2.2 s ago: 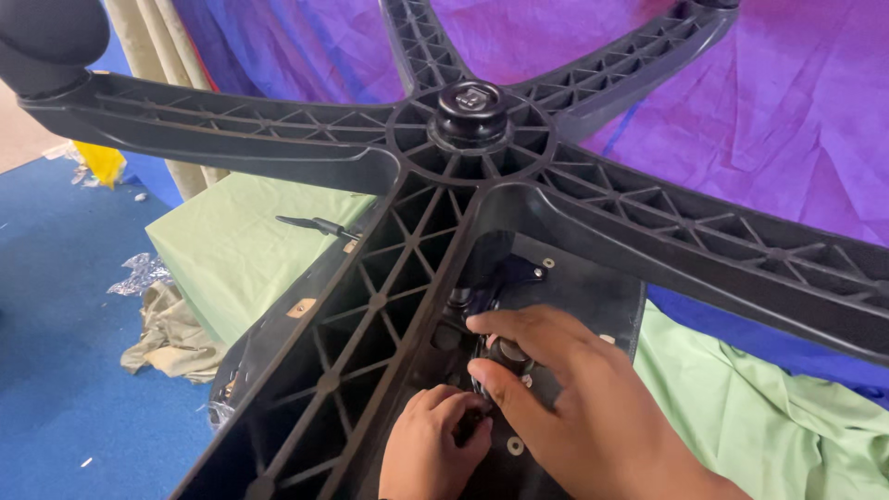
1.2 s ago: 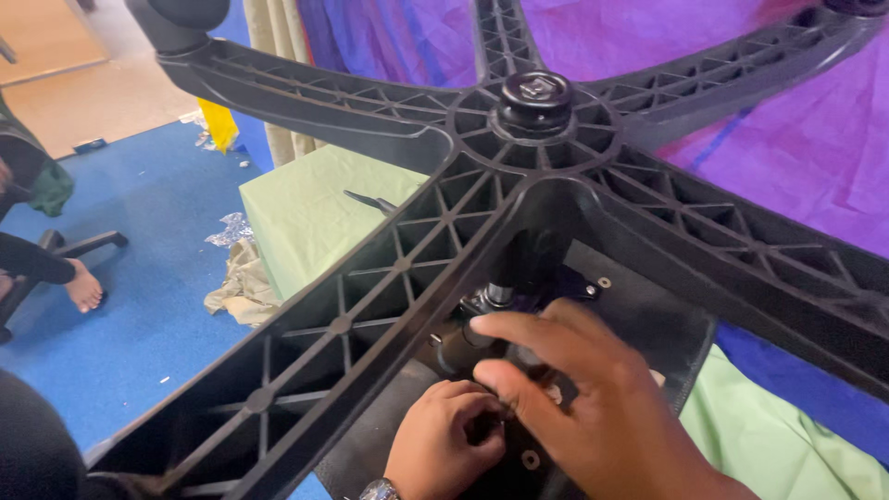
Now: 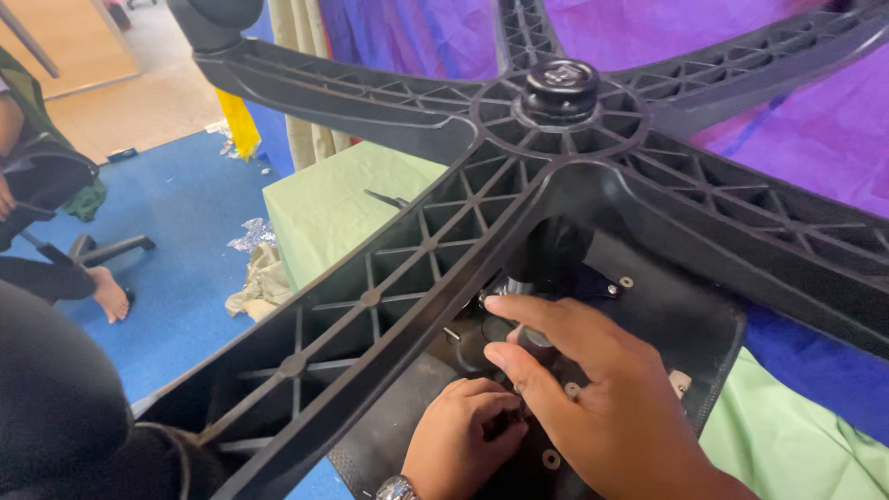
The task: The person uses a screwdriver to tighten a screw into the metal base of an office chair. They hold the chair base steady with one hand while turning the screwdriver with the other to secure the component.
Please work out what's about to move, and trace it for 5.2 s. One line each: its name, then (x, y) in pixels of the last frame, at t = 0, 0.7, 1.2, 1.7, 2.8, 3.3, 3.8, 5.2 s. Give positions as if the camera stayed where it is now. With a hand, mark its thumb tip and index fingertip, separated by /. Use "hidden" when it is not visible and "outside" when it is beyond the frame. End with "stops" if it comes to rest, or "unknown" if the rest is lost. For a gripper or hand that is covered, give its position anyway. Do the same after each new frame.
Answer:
black and red screwdriver: (531, 350) (544, 346) (531, 342) (539, 351) (555, 336) (541, 353) (545, 352) (549, 355)
right hand: (503, 357)/(503, 308) (505, 344)/(534, 320) (518, 343)/(504, 297) (542, 357)/(511, 302) (539, 333)/(550, 293) (520, 379)/(507, 327) (515, 364)/(520, 328) (536, 363)/(519, 310)

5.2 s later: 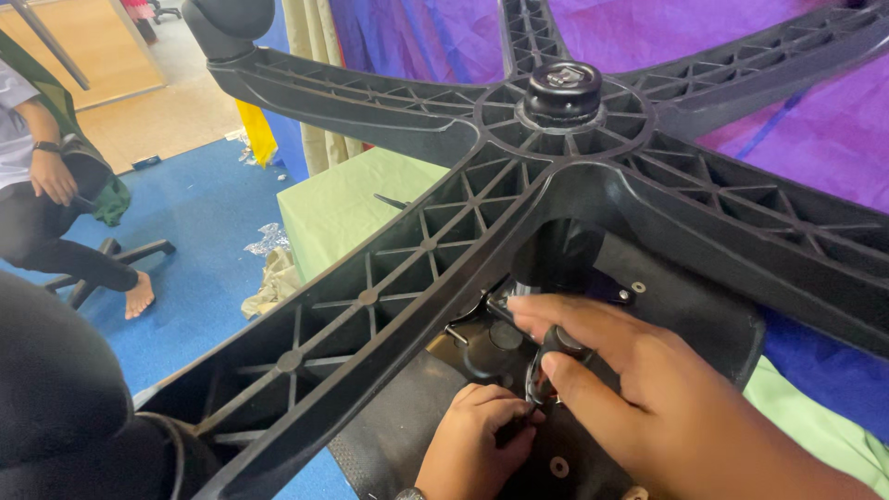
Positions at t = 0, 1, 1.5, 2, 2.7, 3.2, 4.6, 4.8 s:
black and red screwdriver: (554, 357) (568, 361) (555, 353) (561, 358) (569, 370) (548, 360) (550, 369) (552, 360)
left hand: (529, 437)/(533, 419) (532, 437)/(538, 416) (539, 421)/(539, 406) (537, 427)/(536, 410) (528, 430)/(537, 415) (537, 430)/(535, 413) stops
right hand: (541, 364)/(523, 312) (550, 340)/(562, 320) (557, 360)/(535, 288) (539, 380)/(531, 327) (568, 394)/(542, 323) (522, 382)/(524, 316) (540, 368)/(541, 322) (552, 374)/(529, 306)

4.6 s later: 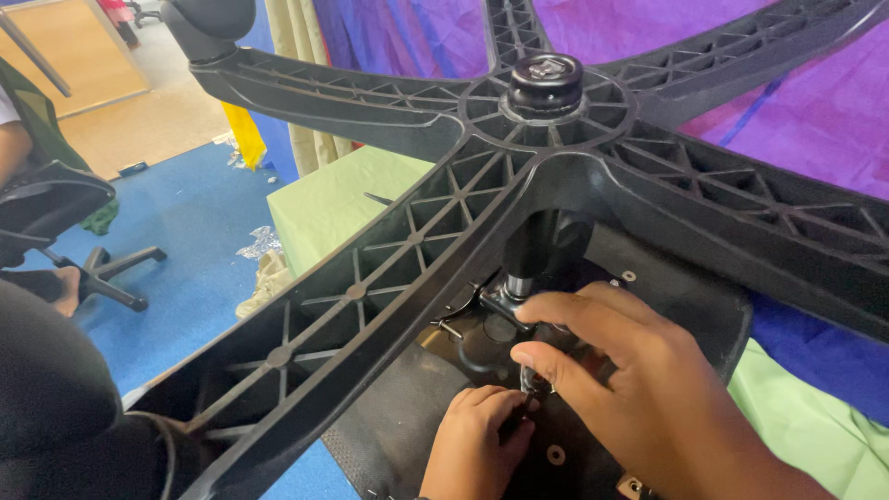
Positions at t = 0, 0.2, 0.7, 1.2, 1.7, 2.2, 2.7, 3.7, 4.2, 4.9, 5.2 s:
black and red screwdriver: (539, 358) (539, 349) (540, 344) (551, 342) (549, 340) (552, 338) (553, 353) (582, 362) (565, 363) (542, 363) (542, 367)
left hand: (528, 431)/(528, 405) (527, 426)/(528, 400) (525, 421)/(526, 401) (526, 423)/(523, 399) (522, 422)/(525, 397) (522, 421)/(523, 398) (537, 417)/(531, 401) (529, 410)/(529, 394) (536, 411)/(531, 395) (538, 418)/(540, 405) (540, 421)/(542, 406)
right hand: (529, 358)/(529, 313) (540, 363)/(515, 297) (534, 361)/(516, 285) (541, 352)/(533, 287) (530, 344)/(535, 299) (554, 323)/(544, 277) (550, 356)/(542, 313) (556, 371)/(545, 322) (551, 360)/(550, 331) (468, 306)/(389, 225) (467, 321)/(395, 212)

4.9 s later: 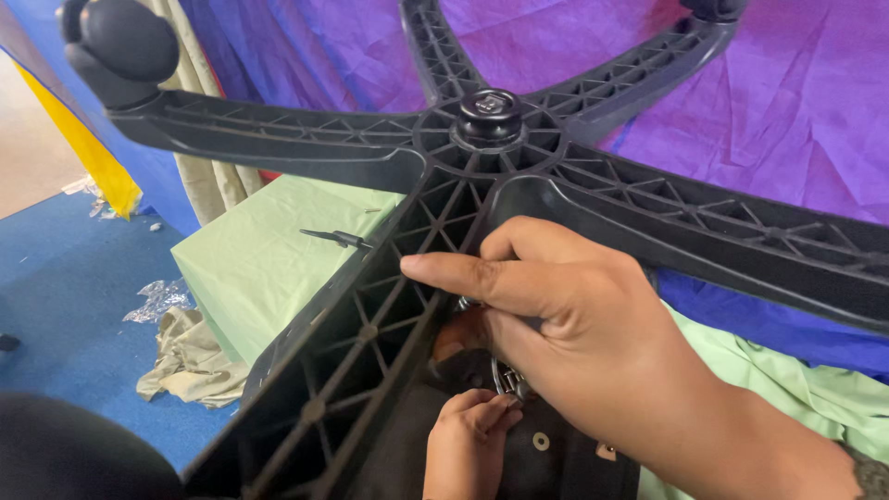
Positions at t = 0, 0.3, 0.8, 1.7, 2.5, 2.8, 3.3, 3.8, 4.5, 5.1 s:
black and red screwdriver: (511, 364) (511, 368) (544, 393) (540, 371) (542, 360) stops
right hand: (479, 322)/(410, 260) (480, 335)/(408, 247) (555, 416)/(520, 360) (533, 367)/(531, 310) (542, 361)/(524, 311) (536, 361)/(525, 315) (525, 359)/(523, 307) (520, 376)/(512, 312) (521, 371)/(516, 303) (539, 370)/(518, 297)

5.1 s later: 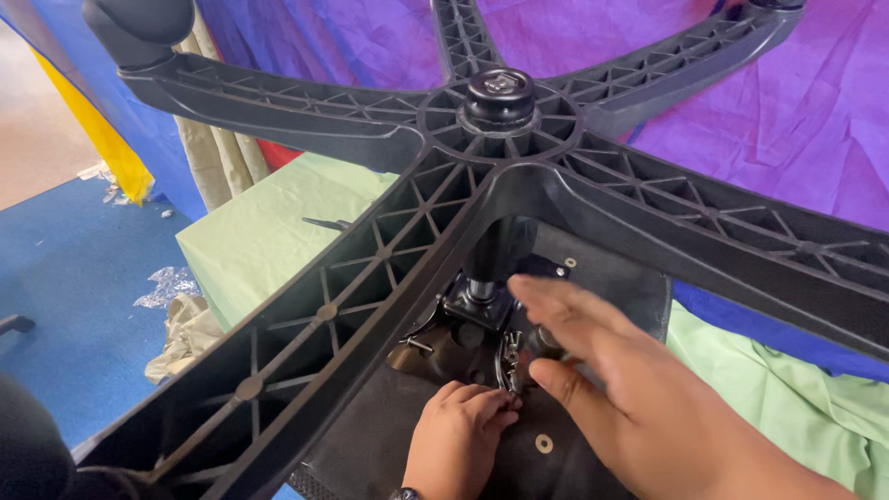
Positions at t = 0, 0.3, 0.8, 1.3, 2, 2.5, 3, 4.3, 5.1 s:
left hand: (515, 417)/(512, 402) (517, 418)/(505, 400) (511, 423)/(503, 397) (539, 419)/(518, 377) (521, 414)/(515, 393) (520, 423)/(513, 393) (509, 422)/(510, 387) (509, 419)/(504, 410) (509, 421)/(509, 406)
right hand: (535, 369)/(517, 291) (531, 370)/(538, 326) (508, 371)/(520, 331) (519, 358)/(512, 324) (537, 374)/(537, 332) (541, 359)/(559, 312) (548, 363)/(552, 321) (519, 375)/(508, 325) (542, 377)/(516, 348)

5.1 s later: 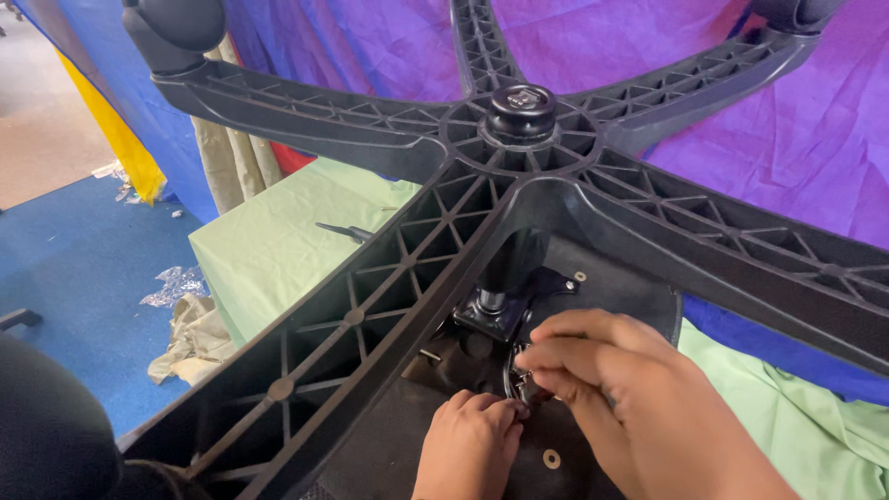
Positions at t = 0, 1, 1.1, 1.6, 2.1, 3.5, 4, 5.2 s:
black and red screwdriver: (545, 378) (544, 366) (551, 363) (557, 368) (560, 364) (545, 367) (543, 364) (548, 358)
right hand: (558, 387)/(532, 358) (556, 389)/(544, 341) (541, 381)/(547, 328) (554, 374)/(554, 331) (573, 378)/(566, 317) (529, 382)/(533, 334) (537, 381)/(551, 345) (554, 359)/(541, 318)

